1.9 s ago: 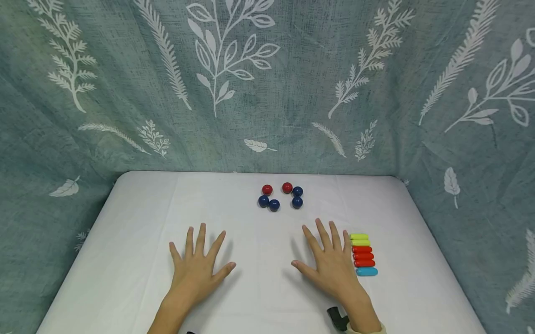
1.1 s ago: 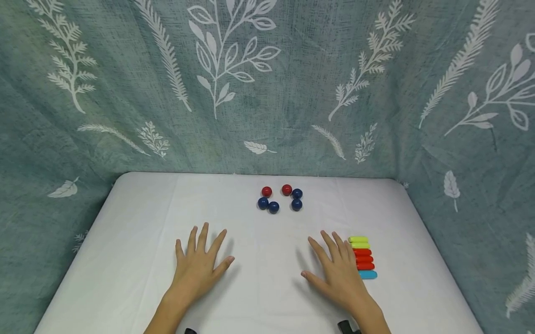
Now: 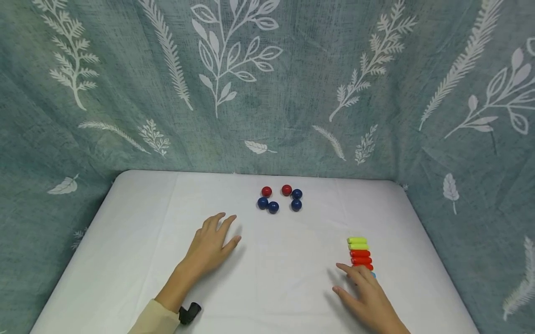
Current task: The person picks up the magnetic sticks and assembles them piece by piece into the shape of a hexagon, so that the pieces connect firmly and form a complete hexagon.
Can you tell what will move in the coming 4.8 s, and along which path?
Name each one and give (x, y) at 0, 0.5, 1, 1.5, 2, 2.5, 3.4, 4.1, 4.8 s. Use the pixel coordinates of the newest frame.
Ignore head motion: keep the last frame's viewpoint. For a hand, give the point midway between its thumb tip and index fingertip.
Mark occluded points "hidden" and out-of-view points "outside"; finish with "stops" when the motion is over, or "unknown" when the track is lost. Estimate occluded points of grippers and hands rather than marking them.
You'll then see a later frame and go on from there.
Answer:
dark blue magnetic ball: (262, 203) (262, 203) (262, 203) (262, 203) (262, 202) (260, 203) (259, 203) (250, 211) (235, 226)
light blue magnetic stick: (374, 276) (374, 276) (374, 276) (374, 276) (360, 274) (360, 274) (358, 278) (340, 277) (308, 259)
left hand: (245, 224) (253, 215) (263, 204) (269, 199) (270, 199) (269, 200) (266, 201) (259, 208) (244, 222)
right hand: (340, 274) (356, 274) (368, 271) (370, 272) (369, 274) (370, 274) (367, 276) (353, 273) (321, 256)

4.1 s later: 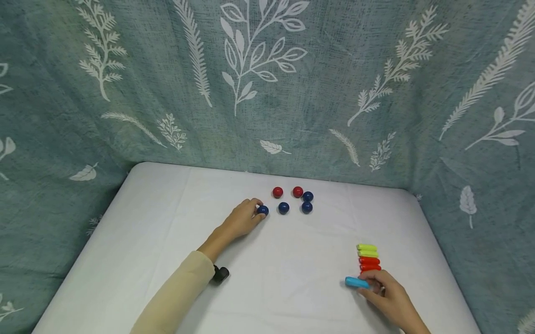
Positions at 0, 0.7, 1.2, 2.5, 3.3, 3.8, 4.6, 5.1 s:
dark blue magnetic ball: (262, 211) (247, 225) (236, 231) stops
light blue magnetic stick: (357, 283) (326, 262) (308, 255) (277, 237) (259, 235) (253, 235) stops
left hand: (270, 208) (255, 221) (244, 228) (245, 231) (245, 231) (245, 232) (251, 231) (255, 233)
right hand: (362, 279) (332, 261) (314, 252) (284, 235) (267, 233) (262, 234) stops

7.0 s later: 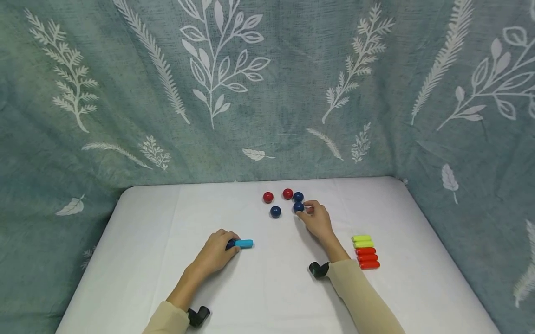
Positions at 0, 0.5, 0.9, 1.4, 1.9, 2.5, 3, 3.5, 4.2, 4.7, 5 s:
dark blue magnetic ball: (298, 208) (299, 208) (293, 215) (276, 228) (262, 237) (258, 241) stops
right hand: (306, 206) (304, 205) (299, 214) (282, 226) (269, 235) (265, 239) (265, 238) (264, 237) (269, 237) (295, 243) (310, 253)

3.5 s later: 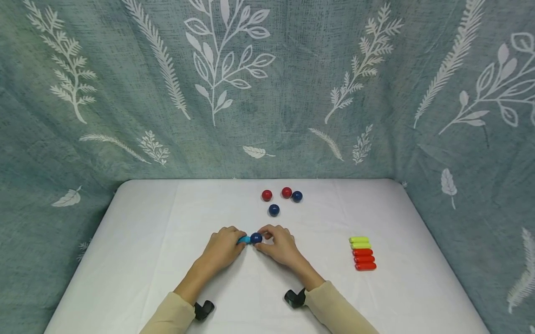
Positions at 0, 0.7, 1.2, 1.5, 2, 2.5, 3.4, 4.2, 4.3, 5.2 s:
red magnetic stick: (366, 266) (366, 266) (366, 266) (366, 266) (366, 266) (366, 266) (367, 268) (366, 269) (363, 268) (315, 261)
right hand: (263, 236) (267, 236) (294, 243) (309, 253) (341, 268) (370, 265) (372, 264) (371, 266) (368, 266) (323, 259)

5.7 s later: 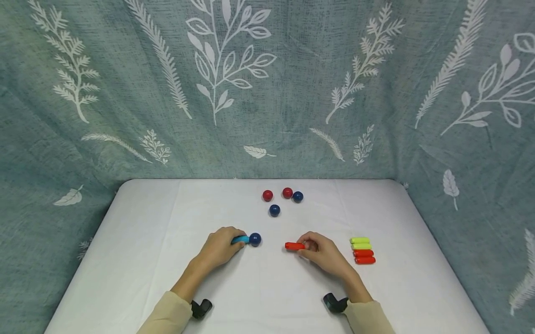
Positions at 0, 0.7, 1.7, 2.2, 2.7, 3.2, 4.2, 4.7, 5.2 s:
dark blue magnetic ball: (255, 239) (255, 239) (245, 237) (235, 237) stops
red magnetic stick: (295, 246) (276, 238) (260, 237) (246, 236) stops
dark blue magnetic ball: (274, 211) (274, 211) (274, 211) (274, 211) (274, 211) (274, 211) (274, 211) (274, 215) (267, 228)
right hand: (303, 245) (284, 235) (269, 234) (256, 232) (255, 232) (274, 218) (281, 208) (279, 212) (272, 226)

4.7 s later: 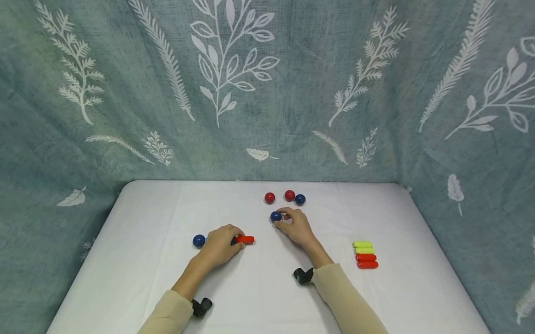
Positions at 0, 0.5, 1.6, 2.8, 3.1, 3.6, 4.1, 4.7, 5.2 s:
dark blue magnetic ball: (276, 217) (268, 230) (259, 239) (255, 239) stops
right hand: (281, 215) (274, 229) (265, 237) (285, 242) (303, 248) (336, 266) (368, 263) (373, 261) (374, 265)

